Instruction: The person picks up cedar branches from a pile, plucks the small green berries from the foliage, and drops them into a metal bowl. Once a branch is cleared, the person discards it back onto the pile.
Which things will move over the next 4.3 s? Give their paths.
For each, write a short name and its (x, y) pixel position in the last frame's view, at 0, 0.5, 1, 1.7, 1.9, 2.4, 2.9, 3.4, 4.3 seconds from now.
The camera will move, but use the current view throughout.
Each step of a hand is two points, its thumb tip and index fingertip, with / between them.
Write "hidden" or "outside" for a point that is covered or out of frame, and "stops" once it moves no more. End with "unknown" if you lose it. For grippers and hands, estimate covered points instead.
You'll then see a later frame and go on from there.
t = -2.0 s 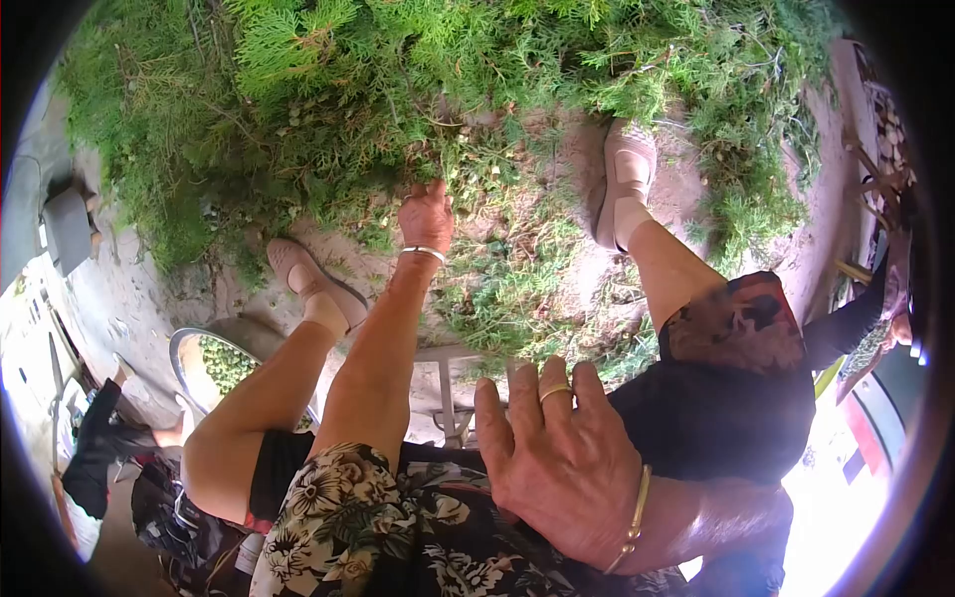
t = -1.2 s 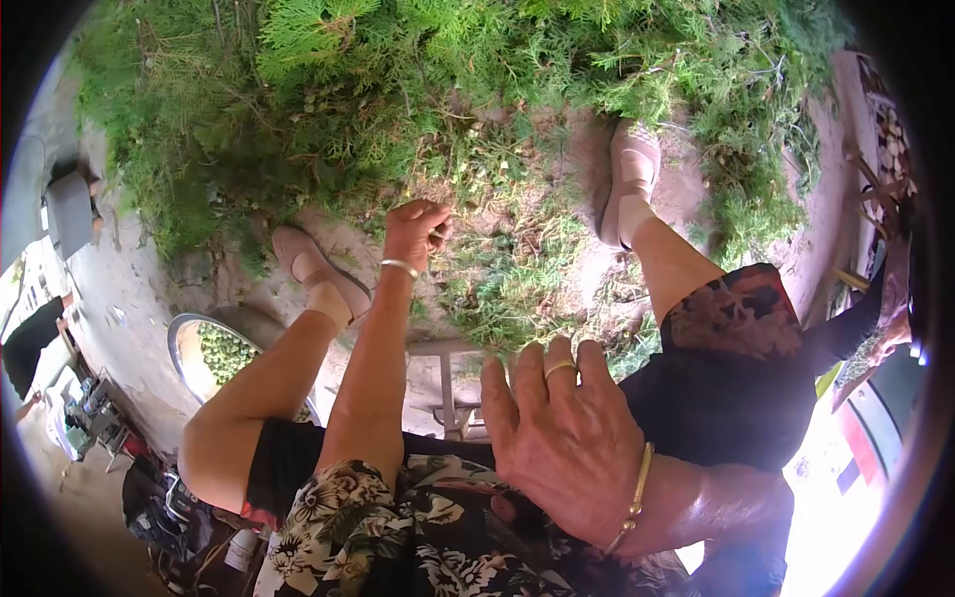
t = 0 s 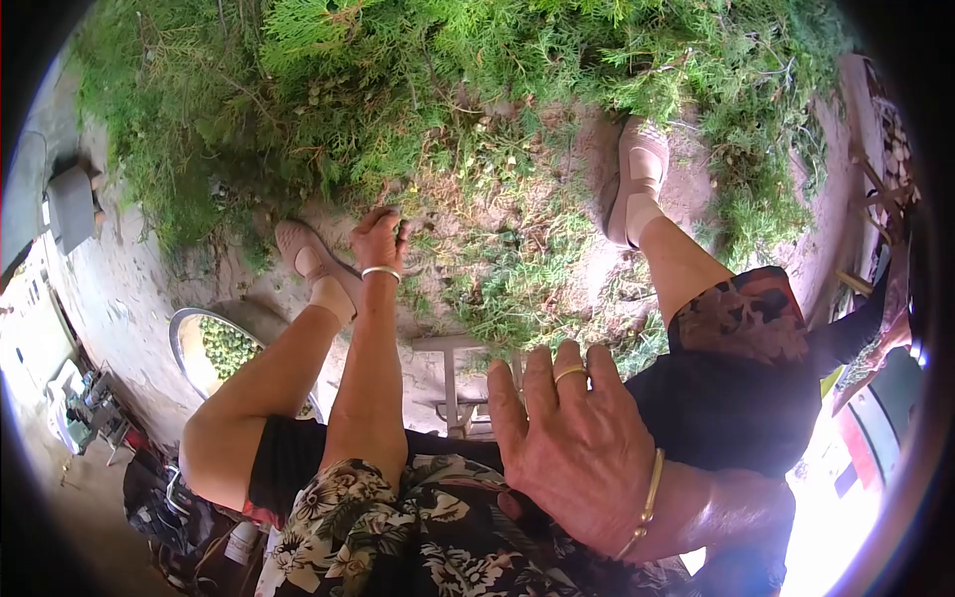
handful of green cedar berries: hidden (417, 210) (485, 169) (478, 205) (518, 223) (357, 488) (396, 567) (290, 587) hidden
left hand: (398, 212)/(395, 211) (417, 186)/(417, 191) (490, 172)/(487, 168) (474, 188)/(473, 185) (525, 211)/(535, 187) (373, 493)/(381, 468) (365, 584)/(413, 555) (253, 596)/(262, 579) (228, 400)/(212, 357)
right hand: (535, 419)/(518, 367) (536, 424)/(526, 362) (546, 423)/(536, 367) (583, 383)/(562, 322) (641, 298)/(647, 194) (545, 426)/(520, 445) (447, 529)/(414, 519) (489, 394)/(491, 399) (563, 460)/(554, 449)

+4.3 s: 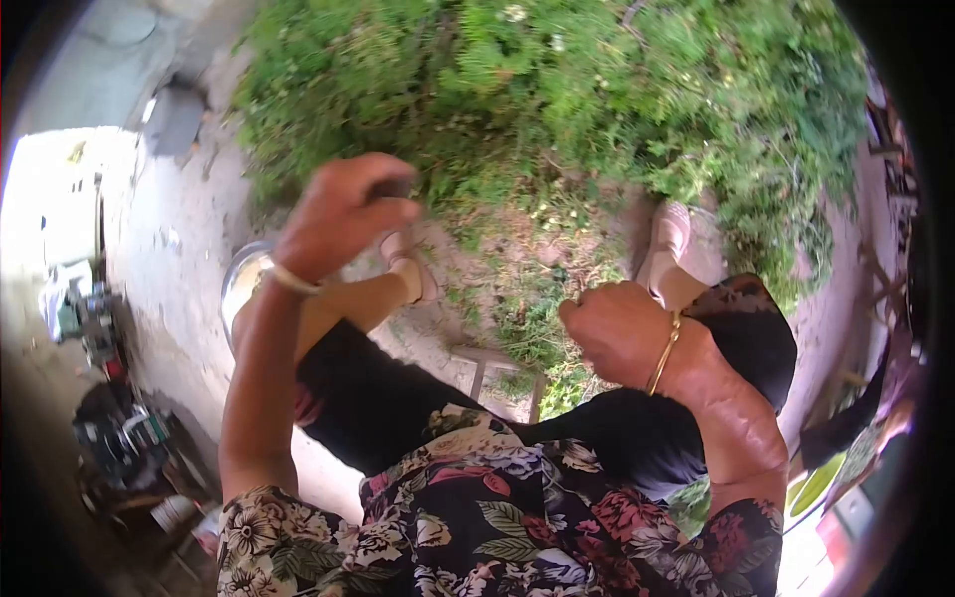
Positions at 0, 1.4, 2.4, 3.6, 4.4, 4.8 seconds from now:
left hand: (406, 207)/(408, 182) (557, 182)/(558, 185) (560, 182)/(558, 180) (587, 200)/(583, 194) (596, 196)/(592, 195) (584, 227)/(587, 217)
right hand: (600, 344)/(594, 333) (629, 306)/(627, 273) unknown

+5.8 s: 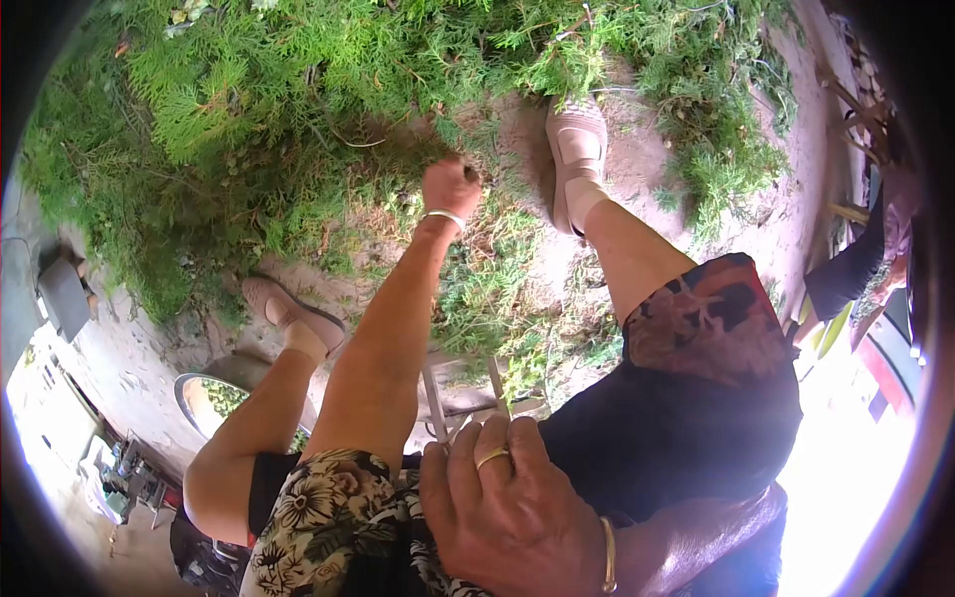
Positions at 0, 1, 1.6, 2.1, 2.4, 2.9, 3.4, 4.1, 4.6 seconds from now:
handful of green cedar berries: (470, 173) hidden hidden hidden (477, 156) (507, 190) (367, 397) (287, 497) hidden
left hand: (472, 171)/(466, 173) (492, 189)/(488, 191) (497, 117)/(492, 107) (487, 125)/(488, 109) (487, 164)/(488, 164) (508, 191)/(501, 188) (424, 425)/(397, 393) (330, 510)/(305, 493) (274, 558)/(286, 554)

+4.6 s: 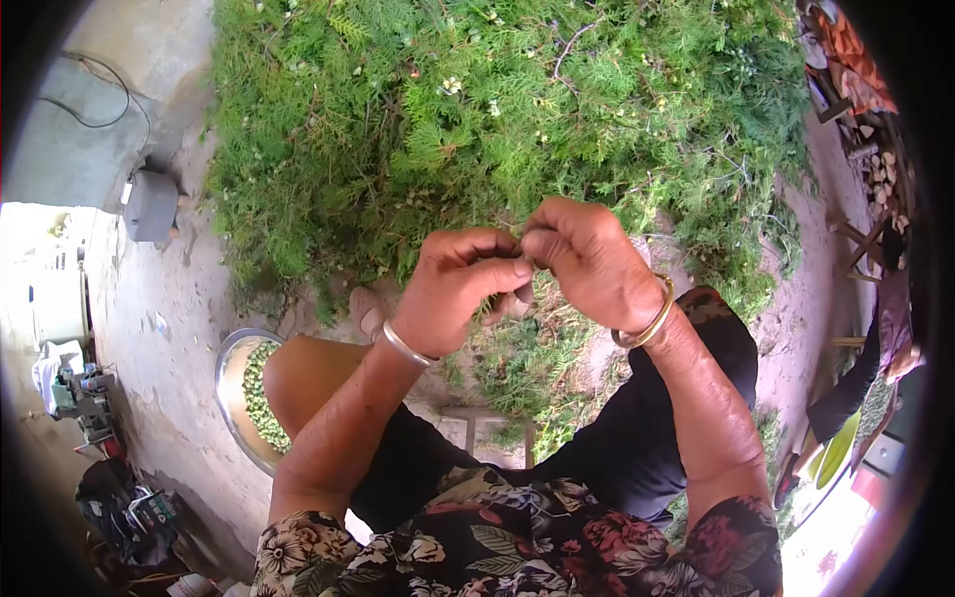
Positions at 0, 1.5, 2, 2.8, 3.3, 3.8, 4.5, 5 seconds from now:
handful of green cedar berries: hidden (437, 245) (202, 389) hidden hidden hidden hidden hidden
left hand: (522, 268)/(526, 272) (427, 210)/(437, 210) (192, 383)/(195, 368) (229, 333)/(231, 319) (507, 286)/(506, 280) (500, 284)/(503, 281) (478, 277)/(480, 273) (506, 266)/(504, 258)
right hand: (535, 244)/(537, 242) (500, 285)/(500, 280) (533, 335)/(512, 304) (571, 303)/(563, 276) (580, 355)/(568, 323) (562, 345)/(559, 325) unknown

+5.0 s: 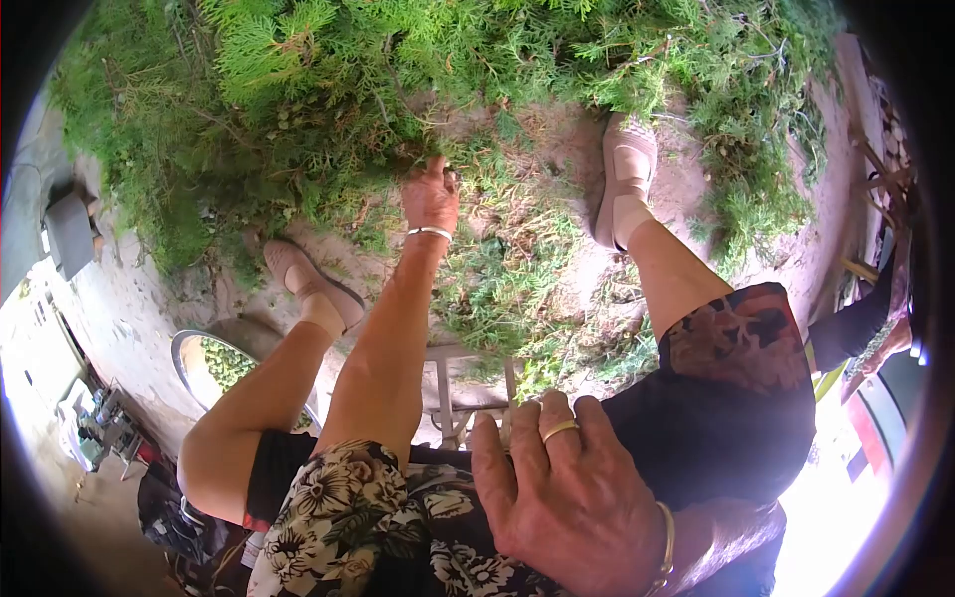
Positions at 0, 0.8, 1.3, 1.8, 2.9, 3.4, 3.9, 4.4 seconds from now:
cedar branch with berries: (757, 209) (757, 209) (757, 209) (757, 209) (757, 209) (734, 220) (757, 205) hidden
left hand: (447, 174)/(442, 163) (429, 201)/(430, 197) (490, 388)/(499, 359) (156, 397)/(152, 390) (524, 306)/(537, 266) (419, 308)/(423, 283) (452, 332)/(445, 311) (505, 536)/(516, 419)

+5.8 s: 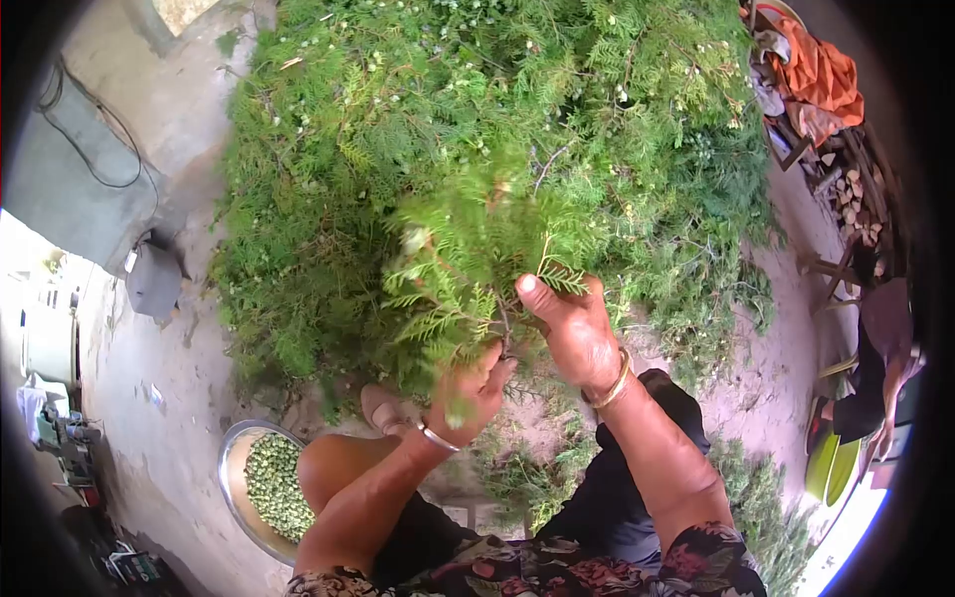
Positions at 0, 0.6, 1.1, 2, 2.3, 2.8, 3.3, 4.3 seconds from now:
cedar branch with berries: (489, 261) (518, 276) (546, 264) (579, 264) (568, 270) (555, 288) (552, 299) (530, 311)
few green cedar berries: hidden hidden (438, 326) (359, 343) (368, 339) (383, 331) (398, 323) hidden
left hand: (511, 363)/(504, 349) (508, 371)/(500, 350) (412, 320)/(441, 317) (343, 316)/(377, 326) (427, 330)/(455, 332) (446, 345)/(445, 343) (378, 306)/(400, 297) (458, 326)/(452, 335)
right hand: (519, 283)/(515, 290) (511, 312)/(513, 285) (546, 285)/(552, 262) (582, 284)/(590, 267) (573, 285)/(582, 272) (555, 312)/(568, 298) (547, 345)/(556, 330) (535, 375)/(530, 346)

